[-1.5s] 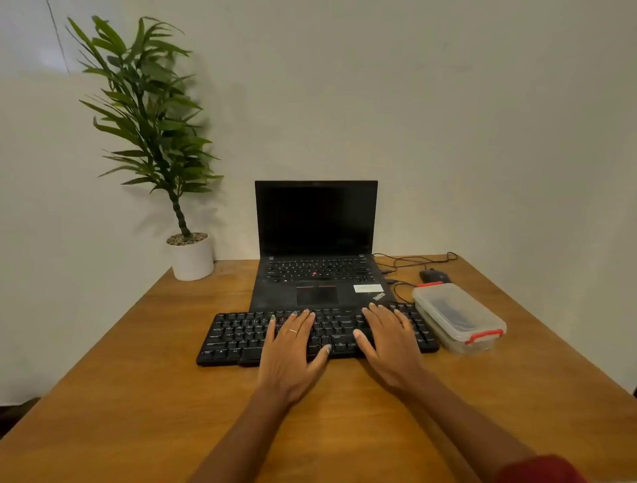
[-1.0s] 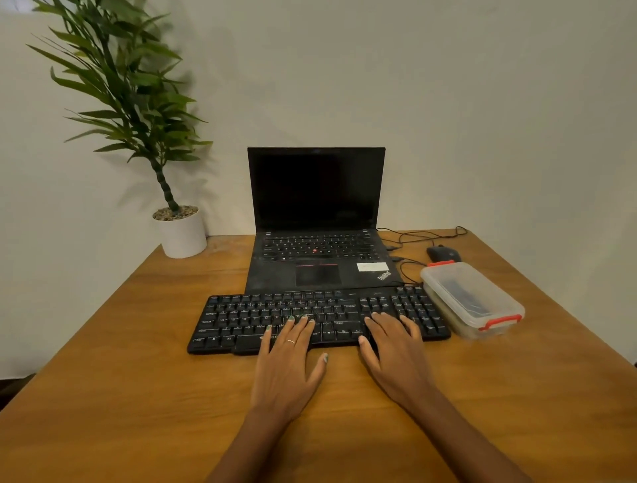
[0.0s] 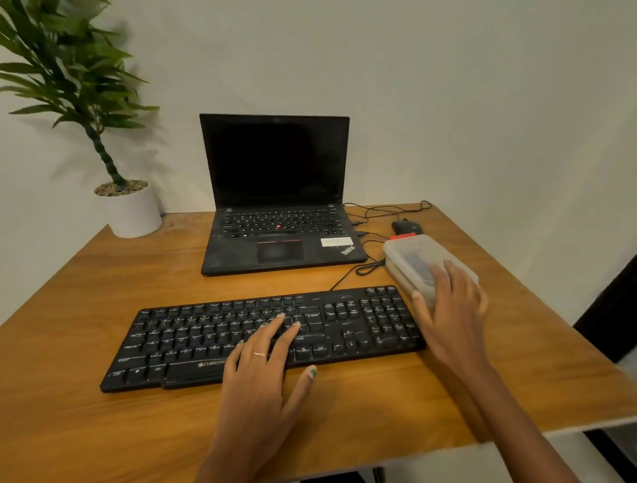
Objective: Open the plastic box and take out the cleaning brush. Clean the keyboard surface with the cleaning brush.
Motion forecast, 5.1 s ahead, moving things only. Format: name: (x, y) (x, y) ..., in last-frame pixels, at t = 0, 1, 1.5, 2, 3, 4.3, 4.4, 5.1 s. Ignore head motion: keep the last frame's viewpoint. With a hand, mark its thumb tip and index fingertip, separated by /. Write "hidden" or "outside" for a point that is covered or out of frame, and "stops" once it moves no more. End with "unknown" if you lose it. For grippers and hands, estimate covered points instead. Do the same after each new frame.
black external keyboard: (271, 334) (279, 336) (279, 336) (279, 336) (279, 336) (237, 336) stops
clear plastic box with red latches: (426, 279) (451, 319) (449, 320) (454, 322) (457, 315) (444, 317) stops
clear plastic lid: (426, 261) (456, 306) (453, 306) (457, 308) (508, 319) (513, 324) stops
black cleaning brush: hidden hidden hidden hidden (447, 309) (434, 282) (424, 273) (376, 271)
left hand: (315, 364)/(299, 328) (427, 262)/(430, 258) (420, 257)/(420, 272) (434, 268)/(419, 245) (471, 353)/(454, 299) (381, 359)/(357, 273) (382, 353)/(359, 280) (380, 263)/(380, 248)
right hand: (417, 291)/(428, 267) (457, 360)/(465, 331) (454, 360)/(462, 332) (438, 341)/(471, 303) (557, 340)/(561, 335) (425, 289)/(444, 252) (414, 284)/(436, 243) (366, 282)/(382, 261)

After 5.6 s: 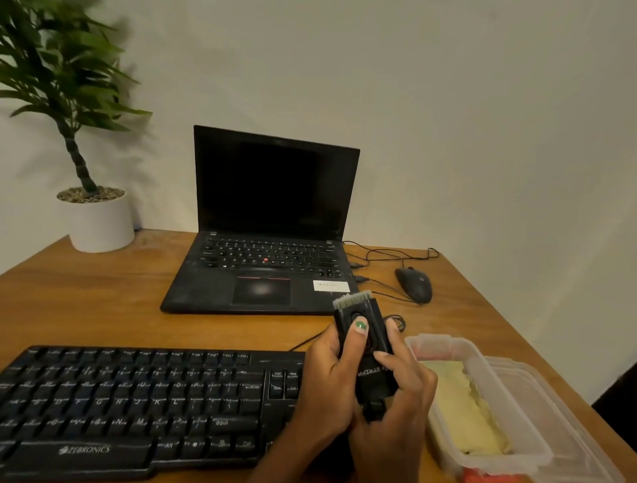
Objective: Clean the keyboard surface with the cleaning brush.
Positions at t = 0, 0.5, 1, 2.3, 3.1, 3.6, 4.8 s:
black cleaning brush: (366, 347) (368, 352) (397, 356) (430, 379) (379, 339) (377, 352) (386, 363)
left hand: (366, 323)/(380, 326) (364, 308)/(377, 338) (351, 411)/(332, 330) (344, 463)/(334, 336) (346, 461)/(334, 335) stops
right hand: (345, 369)/(377, 345) (341, 380)/(376, 347) (404, 357)/(421, 338) (408, 359)/(457, 325) (365, 328)/(373, 297) (361, 340)/(366, 316) (368, 352)/(380, 326)

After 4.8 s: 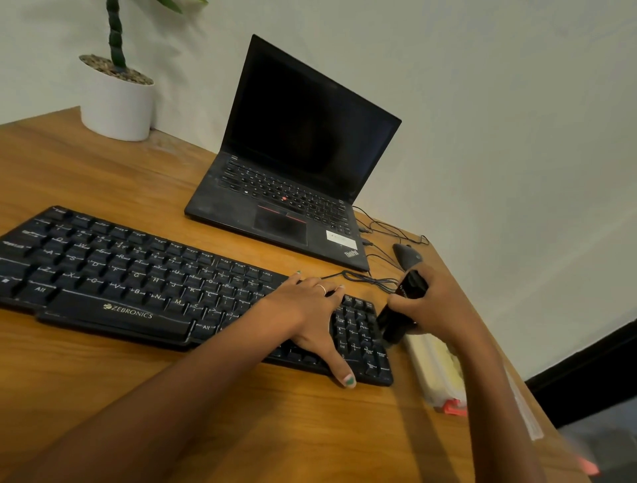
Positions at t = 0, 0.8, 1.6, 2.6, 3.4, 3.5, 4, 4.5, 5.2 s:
black cleaning brush: (401, 308) (406, 315) (416, 342) (425, 345) (423, 331) (412, 330) (407, 300) (400, 293) (378, 284)
right hand: (384, 297)/(398, 279) (391, 302)/(409, 291) (396, 327)/(417, 319) (402, 334)/(425, 330) (407, 319)/(424, 312) (396, 313)/(416, 307) (391, 291)/(409, 282) (383, 278)/(398, 265) (366, 269)/(384, 262)

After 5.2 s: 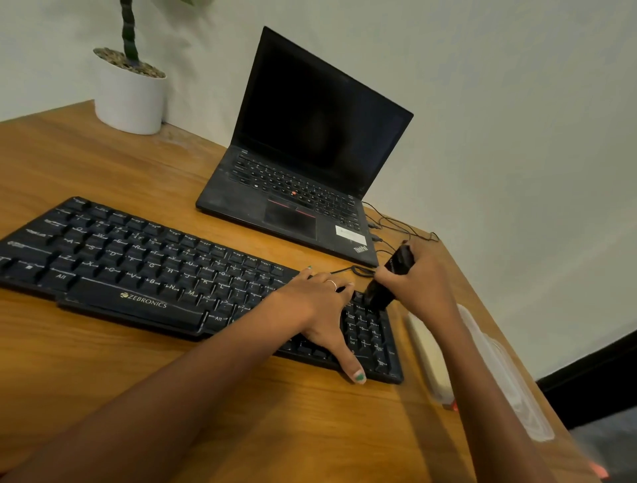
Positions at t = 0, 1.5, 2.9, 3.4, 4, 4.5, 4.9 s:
black cleaning brush: (388, 279) (388, 279) (398, 276) (406, 273) (400, 287) (403, 298) (401, 313)
right hand: (377, 264)/(395, 257) (379, 264)/(398, 257) (388, 258)/(407, 255) (395, 260)/(413, 252) (383, 277)/(400, 266) (384, 283)/(399, 269) (382, 297)/(402, 288)

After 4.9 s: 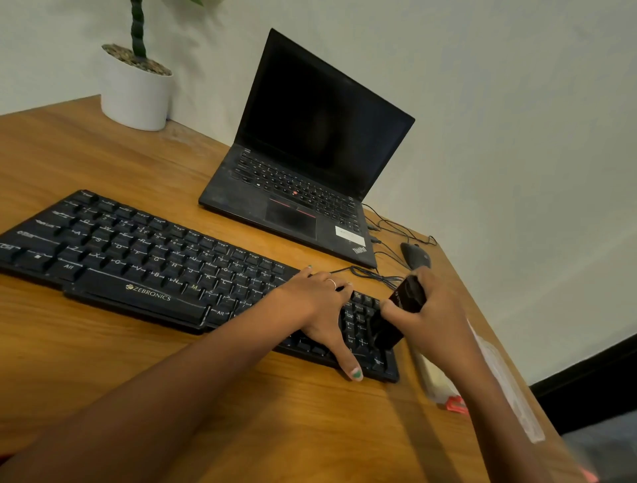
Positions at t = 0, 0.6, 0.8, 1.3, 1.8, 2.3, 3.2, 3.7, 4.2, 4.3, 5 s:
black cleaning brush: (397, 313) (408, 336) (413, 335) (415, 341) (419, 346) (416, 337) (403, 298) (402, 302) (399, 281) (397, 279) (388, 276)
right hand: (380, 297)/(399, 288) (388, 318)/(407, 307) (396, 318)/(416, 313) (400, 320)/(419, 316) (405, 328)/(423, 320) (400, 319)/(418, 309) (392, 280)/(411, 274) (386, 286)/(404, 276) (386, 260)/(418, 247) (384, 260)/(410, 245) (371, 269)/(395, 231)

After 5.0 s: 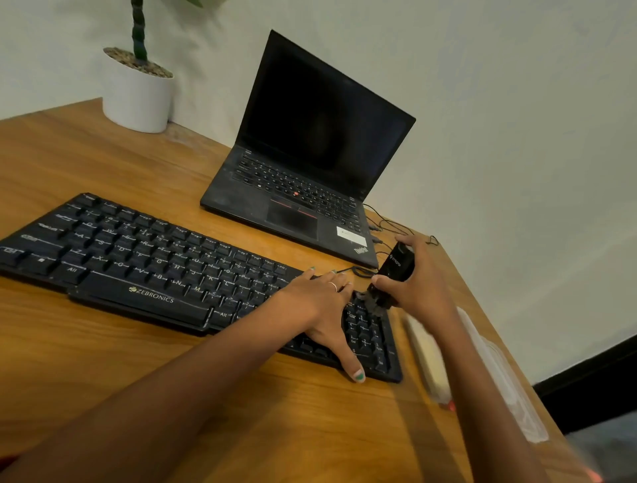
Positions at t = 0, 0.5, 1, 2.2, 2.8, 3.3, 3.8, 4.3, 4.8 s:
black cleaning brush: (390, 276) (378, 266) (382, 273) (390, 295) (395, 304) (403, 308) (399, 318) (405, 331) (406, 334)
right hand: (373, 270)/(397, 231) (359, 268)/(384, 226) (361, 271)/(386, 228) (365, 299)/(394, 254) (371, 303)/(408, 261) (377, 308)/(410, 262) (373, 315)/(404, 266) (381, 323)/(407, 274) (379, 332)/(411, 284)

